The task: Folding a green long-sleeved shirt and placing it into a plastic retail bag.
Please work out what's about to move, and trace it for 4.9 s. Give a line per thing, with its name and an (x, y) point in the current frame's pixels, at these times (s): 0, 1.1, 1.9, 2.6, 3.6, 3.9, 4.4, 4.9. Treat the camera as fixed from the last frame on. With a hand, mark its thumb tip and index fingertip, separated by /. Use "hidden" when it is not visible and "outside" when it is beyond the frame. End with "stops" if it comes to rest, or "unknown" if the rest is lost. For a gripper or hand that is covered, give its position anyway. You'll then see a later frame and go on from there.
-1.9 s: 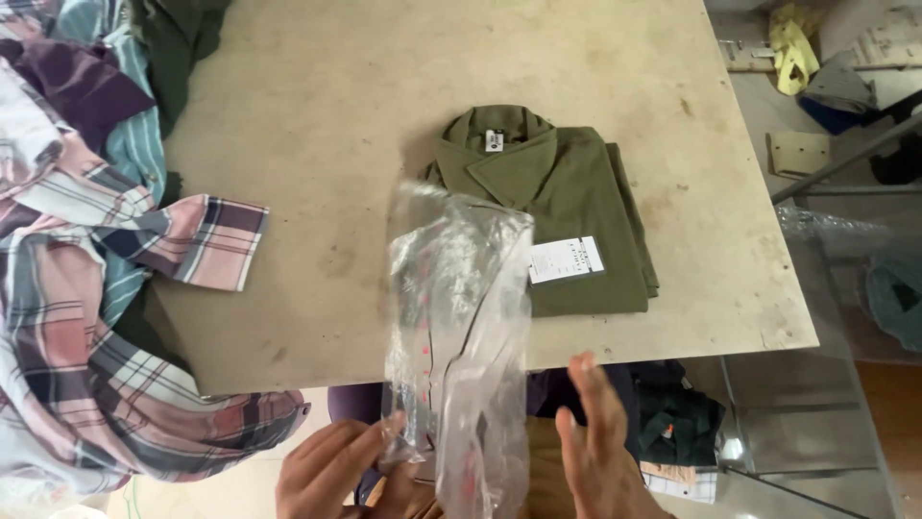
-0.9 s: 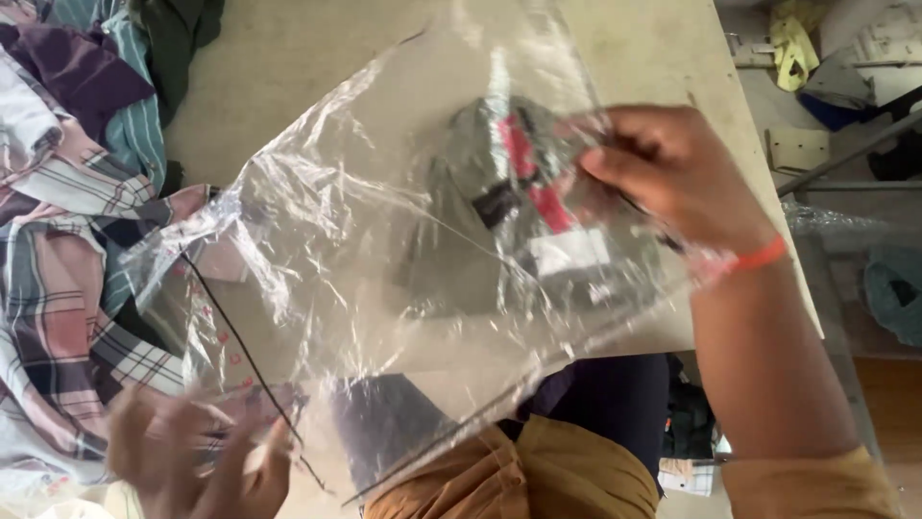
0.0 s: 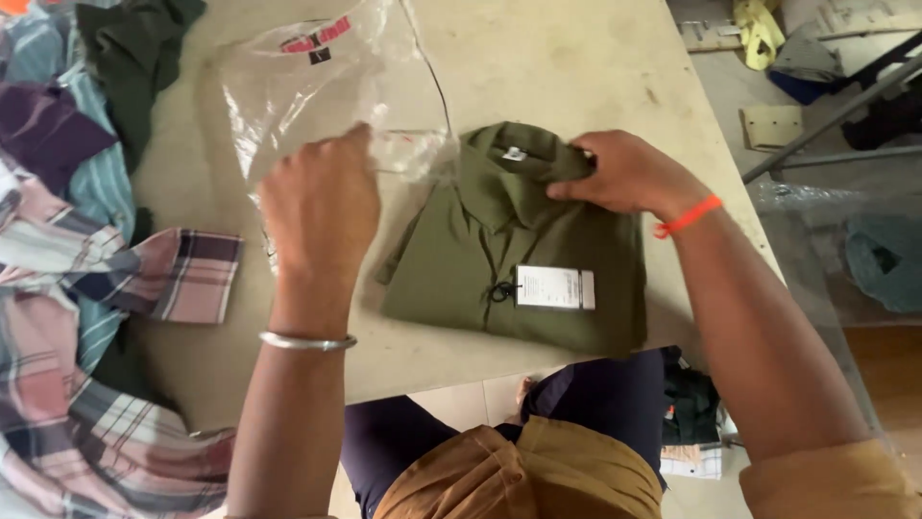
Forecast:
olive green folded shirt: (519, 245) (543, 238) (542, 235) (527, 237) (509, 257) (510, 247) (514, 248) (510, 238)
clear plastic retail bag with red logo: (334, 108) (325, 109) (351, 124) (358, 133) (347, 143) (353, 141) (377, 135) (362, 121)
left hand: (344, 141)/(348, 121) (370, 168)/(363, 174) (412, 176)/(404, 180) (429, 194)/(423, 194) (435, 205)/(422, 210) (438, 222)/(428, 225) (407, 273)/(405, 203) (349, 222)/(356, 215)
right hand: (552, 195)/(570, 165) (565, 185)/(574, 154) (563, 187)/(538, 149) (570, 190)/(533, 164) (487, 181)/(464, 140) (505, 159)/(493, 150) (506, 153)/(506, 134) (508, 148)/(509, 127)

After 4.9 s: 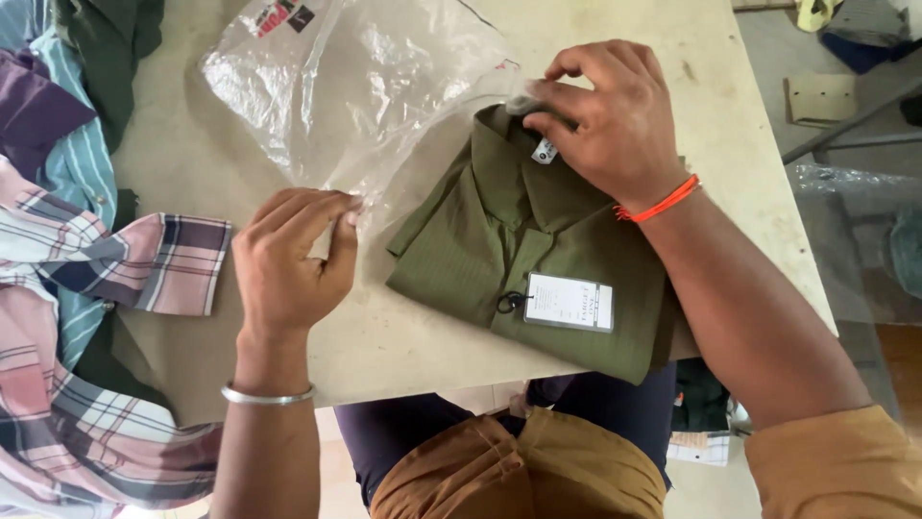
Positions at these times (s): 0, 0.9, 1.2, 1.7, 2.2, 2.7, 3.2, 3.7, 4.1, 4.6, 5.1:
olive green folded shirt: (536, 242) (563, 214) (572, 210) (568, 219) (562, 204) (550, 220) (528, 220) (516, 253) (519, 253) (516, 246) (501, 242)
clear plastic retail bag with red logo: (360, 87) (337, 99) (334, 100) (326, 108) (328, 108) (314, 120) (288, 142) (299, 114) (321, 112) (371, 105) (366, 122)
left hand: (345, 210)/(354, 202) (377, 229)/(381, 219) (375, 228)/(379, 215) (366, 229)/(374, 215) (374, 239)/(381, 217) (383, 255)/(387, 238) (387, 272)/(384, 255) (486, 167)/(450, 124) (459, 152)/(473, 91) (488, 191)/(505, 130) (459, 172)/(465, 122)
right hand: (535, 122)/(538, 97) (453, 257)/(456, 205) (447, 223)/(453, 210) (423, 224)/(433, 227) (413, 257)/(442, 238) (560, 120)/(574, 97) (520, 149)/(530, 115) (507, 172)/(498, 151) (503, 136)/(505, 138) (528, 117)/(568, 82) (537, 166)/(587, 73)

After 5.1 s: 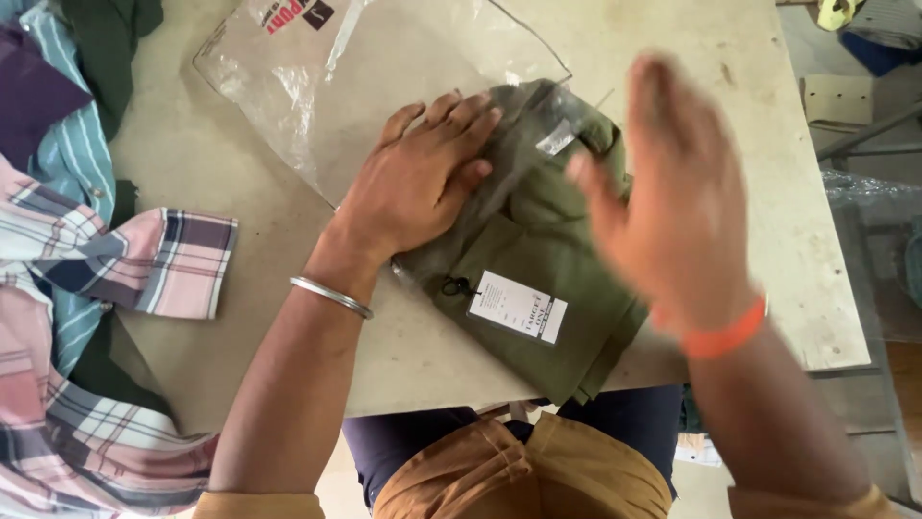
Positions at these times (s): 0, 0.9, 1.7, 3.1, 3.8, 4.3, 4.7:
olive green folded shirt: (526, 238) (554, 225) (579, 233) (573, 248) (553, 247) (545, 220) (537, 219)
clear plastic retail bag with red logo: (389, 108) (372, 104) (379, 151) (375, 157) (327, 165) (418, 74) (413, 62)
left hand: (485, 164)/(493, 111) (512, 195)/(517, 127) (488, 305)/(514, 170) (527, 288)/(534, 166) (539, 292)/(529, 177) (550, 337)/(529, 212) (522, 306)/(510, 207)
right hand: (573, 159)/(636, 62) (477, 325)/(483, 260) (545, 346)/(543, 297) (634, 147)/(673, 94) (544, 151)/(569, 57) (606, 114)/(614, 93) (605, 124)/(617, 94)

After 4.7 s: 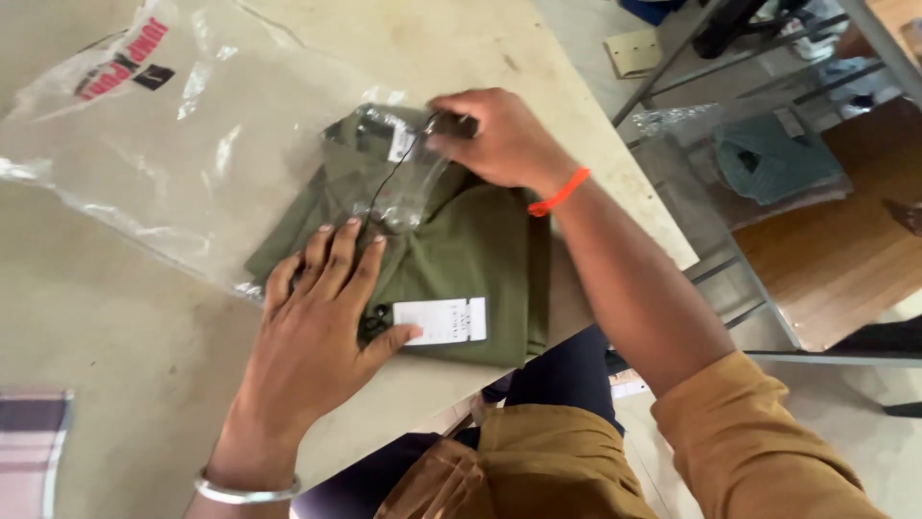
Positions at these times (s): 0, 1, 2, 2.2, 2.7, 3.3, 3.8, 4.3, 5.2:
olive green folded shirt: (418, 242) (423, 230) (422, 228) (424, 229) (428, 226) (417, 228) (421, 230) (427, 231) (411, 229)
clear plastic retail bag with red logo: (216, 144) (244, 152) (229, 156) (233, 158) (233, 150) (254, 157) (240, 177) (247, 182) (237, 179)
left hand: (413, 327)/(368, 242) (342, 338)/(354, 252) (342, 327)/(346, 257) (338, 326)/(347, 256) (325, 315)/(341, 250) (314, 321)/(312, 291) (324, 335)/(327, 298) (333, 330)/(325, 295) (325, 338)/(329, 305)
right hand: (436, 142)/(437, 114) (434, 348)/(430, 290) (407, 337)/(400, 302) (402, 332)/(401, 302) (405, 328)/(396, 297) (397, 319)/(389, 288) (382, 340)/(388, 306) (378, 354)/(371, 288) (363, 325)/(348, 291)

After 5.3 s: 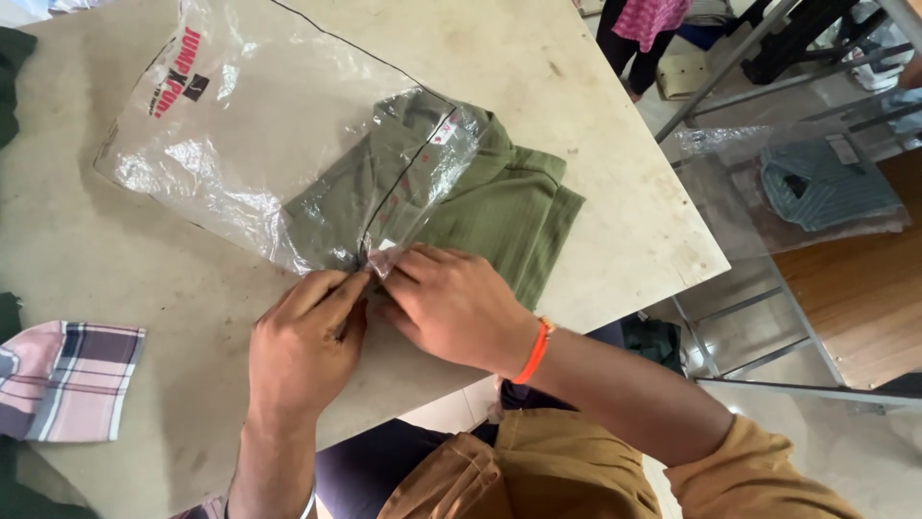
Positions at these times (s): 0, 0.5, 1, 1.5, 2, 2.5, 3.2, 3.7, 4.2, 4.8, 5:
olive green folded shirt: (444, 202) (437, 197) (430, 197) (446, 215) (432, 229) (430, 228) (438, 241) (439, 248) (429, 268) stops
clear plastic retail bag with red logo: (288, 141) (284, 133) (279, 143) (266, 132) (261, 136) (281, 149) (257, 255) (247, 258) (229, 261) (245, 273) (248, 274)
left hand: (358, 304)/(365, 272) (362, 308)/(379, 277) (365, 311)/(377, 282) (377, 323)/(382, 290) (380, 320)/(382, 290) (373, 311)/(379, 272) (461, 387)/(452, 319) (363, 128)/(358, 122) (377, 131)/(377, 136) (377, 157)/(373, 151) (392, 181)/(352, 111)
right hand: (391, 302)/(387, 270) (417, 303)/(406, 277) (408, 342)/(404, 251) (317, 238)/(313, 160) (351, 203)/(347, 145) (480, 119)/(520, 120) (469, 148)/(460, 135) (455, 158)/(450, 135) (431, 177)/(416, 162) (423, 176)/(413, 145) (427, 175)/(414, 147)

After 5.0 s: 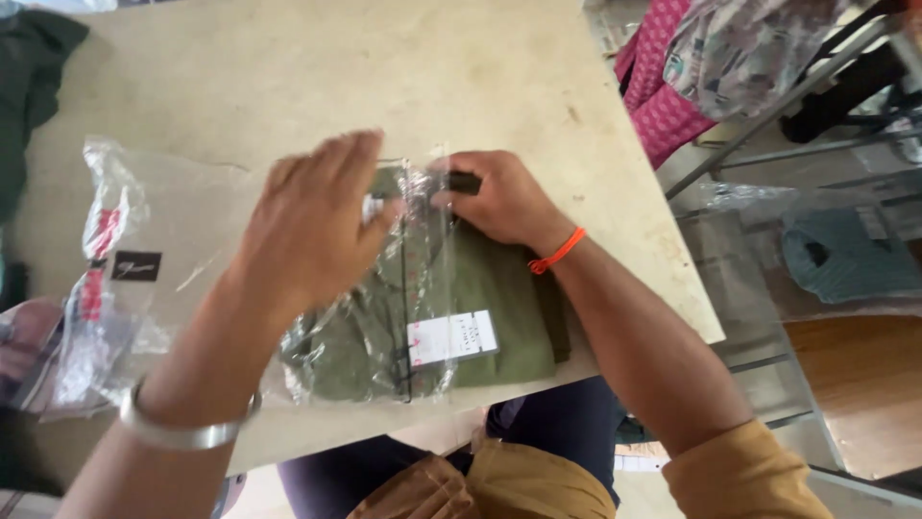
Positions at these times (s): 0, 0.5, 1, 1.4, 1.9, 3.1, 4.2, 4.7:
olive green folded shirt: (425, 288) (430, 279) (426, 284) (432, 289) (424, 301) (453, 364) (414, 364) (418, 374)
clear plastic retail bag with red logo: (252, 281) (251, 285) (249, 331) (255, 317) (254, 323) (347, 466) (282, 416) (284, 421)
left hand: (403, 208)/(374, 136) (460, 406)/(419, 290) (473, 391)/(447, 299) (463, 402)/(464, 359) (485, 442)/(476, 403) (377, 344)/(331, 332) (319, 235)/(300, 256) (340, 258)/(335, 264)
right hand: (440, 203)/(431, 174) (437, 199)/(430, 169) (422, 208)/(412, 129) (435, 204)/(420, 141) (426, 307)/(417, 233) (497, 436)/(500, 401) (418, 244)/(417, 176) (430, 259)/(425, 252)

